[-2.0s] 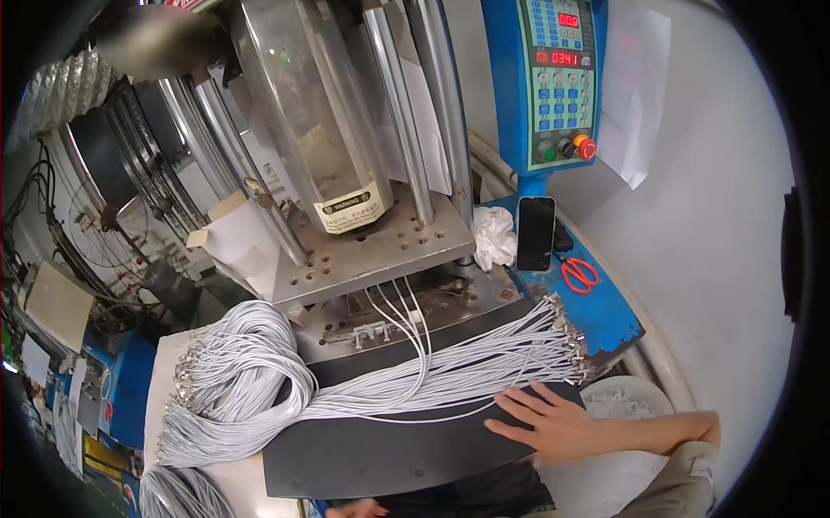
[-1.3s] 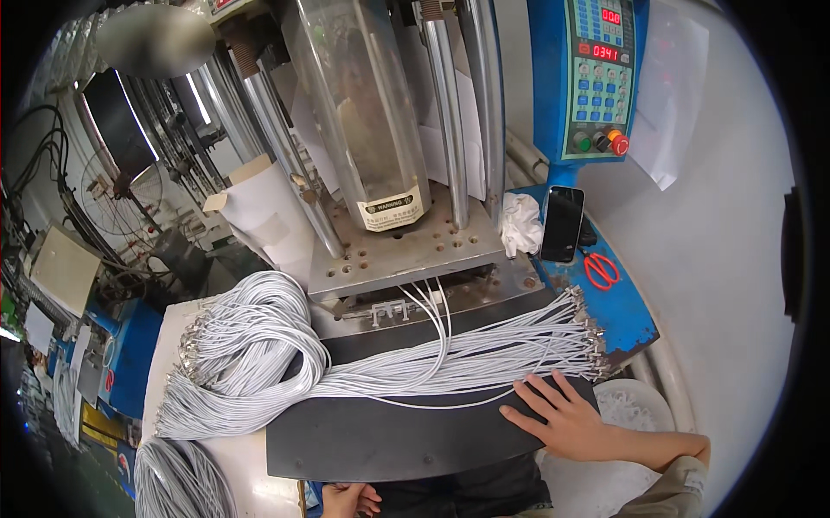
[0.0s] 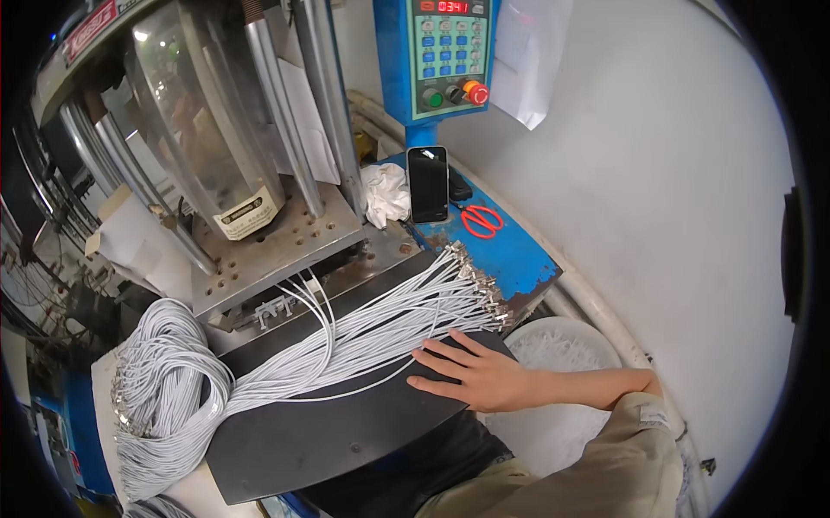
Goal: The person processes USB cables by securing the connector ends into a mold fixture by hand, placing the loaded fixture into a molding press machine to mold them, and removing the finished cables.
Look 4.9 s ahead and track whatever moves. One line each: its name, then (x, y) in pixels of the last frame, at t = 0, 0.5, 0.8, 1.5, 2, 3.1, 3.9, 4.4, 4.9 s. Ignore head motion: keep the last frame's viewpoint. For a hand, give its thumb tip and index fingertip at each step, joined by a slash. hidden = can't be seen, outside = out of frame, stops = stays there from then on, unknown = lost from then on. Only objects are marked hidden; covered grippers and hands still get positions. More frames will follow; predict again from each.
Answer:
bunch of four white USB cables: (328, 329) (328, 329) (328, 329) (235, 330) (211, 300) (201, 298) (330, 313) stops
bunch of four white USB cables: hidden hidden hidden hidden hidden (281, 374) (331, 347) (405, 423) (363, 488)
white plastic molding sprue: (272, 310) (272, 310) (272, 310) (277, 312) (480, 389) hidden hidden hidden hidden
left hand: (373, 482)/(379, 475) (376, 505)/(378, 484) (389, 505)/(390, 477) (294, 407)/(283, 375) (262, 387)/(257, 383) (252, 391)/(242, 381) (240, 392)/(221, 383) (418, 434)/(417, 415) (348, 406)/(356, 403)

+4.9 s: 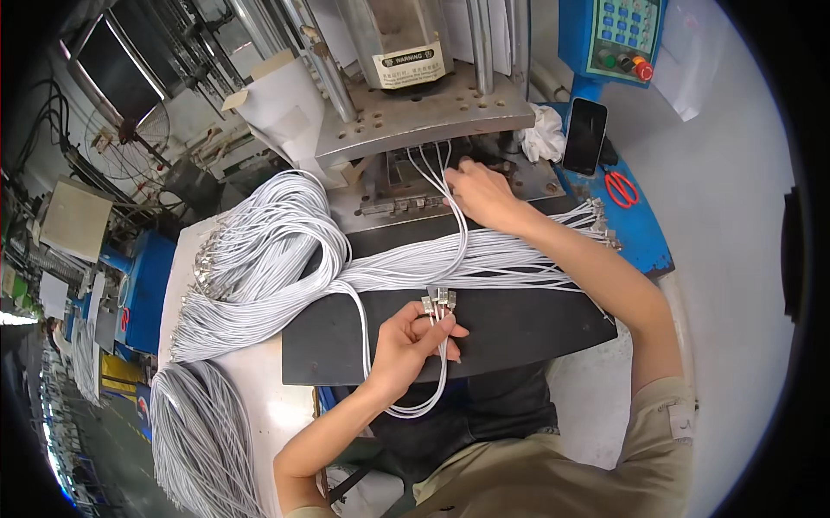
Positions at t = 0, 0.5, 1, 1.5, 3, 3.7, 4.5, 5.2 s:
bunch of four white USB cables: (460, 223) (460, 223) (460, 223) (460, 223) (460, 223) (460, 223) (439, 219) (410, 253)
bunch of four white USB cables: (421, 409) (412, 409) (416, 410) (418, 410) (421, 412) (434, 406) (472, 351) (472, 351)
metal mold fixture bar: (407, 203) (483, 240) (457, 271) (459, 281) (464, 293) (467, 298) (508, 219) (508, 219)
left hand: (448, 316)/(455, 318) (447, 319)/(451, 322) (451, 332)/(451, 333) (452, 333)/(454, 333) (441, 322)/(453, 330) (442, 319)/(463, 332) (446, 216)/(453, 229) (419, 258)/(426, 274)
right hand: (460, 198)/(456, 182) (486, 262)/(489, 272) (458, 273)/(464, 295) (460, 275)/(457, 302) (458, 324)/(463, 302) (467, 321)/(469, 300) (491, 168)/(488, 151) (438, 166)/(459, 160)

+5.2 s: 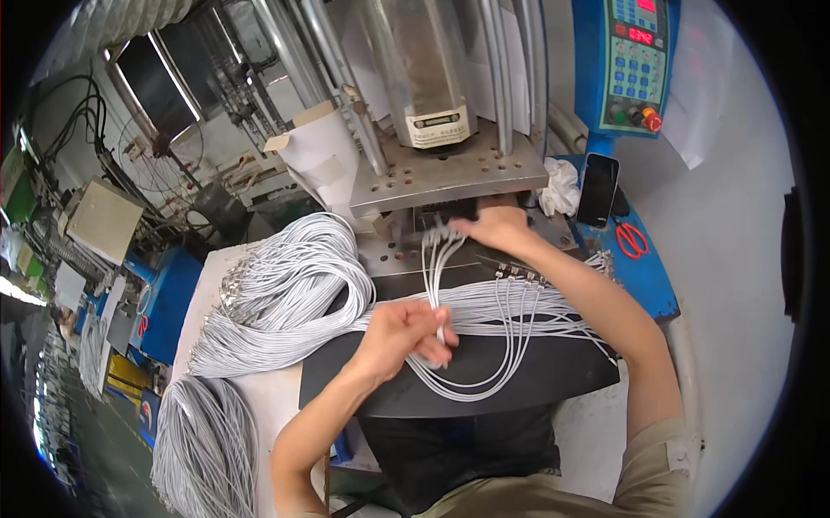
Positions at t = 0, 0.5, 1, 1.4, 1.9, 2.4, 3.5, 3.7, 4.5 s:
bunch of four white USB cables: (434, 300) (299, 274) hidden hidden hidden hidden hidden hidden hidden
bunch of four white USB cables: (482, 391) (482, 391) (513, 293) (487, 293) (484, 286) (483, 280) (483, 280) (458, 272) (364, 235)
metal mold fixture bar: (524, 272) (517, 265) (511, 258) (488, 232) (461, 204) hidden hidden hidden hidden
metal mold fixture bar: (449, 232) (433, 247) (418, 243) stops
left hand: (442, 306)/(447, 320) (278, 258)/(290, 280) (537, 326)/(525, 310) (488, 239)/(476, 238) (481, 247)/(467, 233) (398, 427)/(399, 440) (505, 477)/(519, 446) (480, 399)/(484, 341) (389, 294)/(379, 286)
right hand: (463, 220)/(483, 214) (477, 243)/(488, 229) (539, 261)/(548, 260) (489, 182)/(486, 164) (484, 218)/(468, 198) (561, 390)/(537, 365) (505, 279)/(503, 256) (475, 277)/(454, 263) (472, 272)/(468, 254)

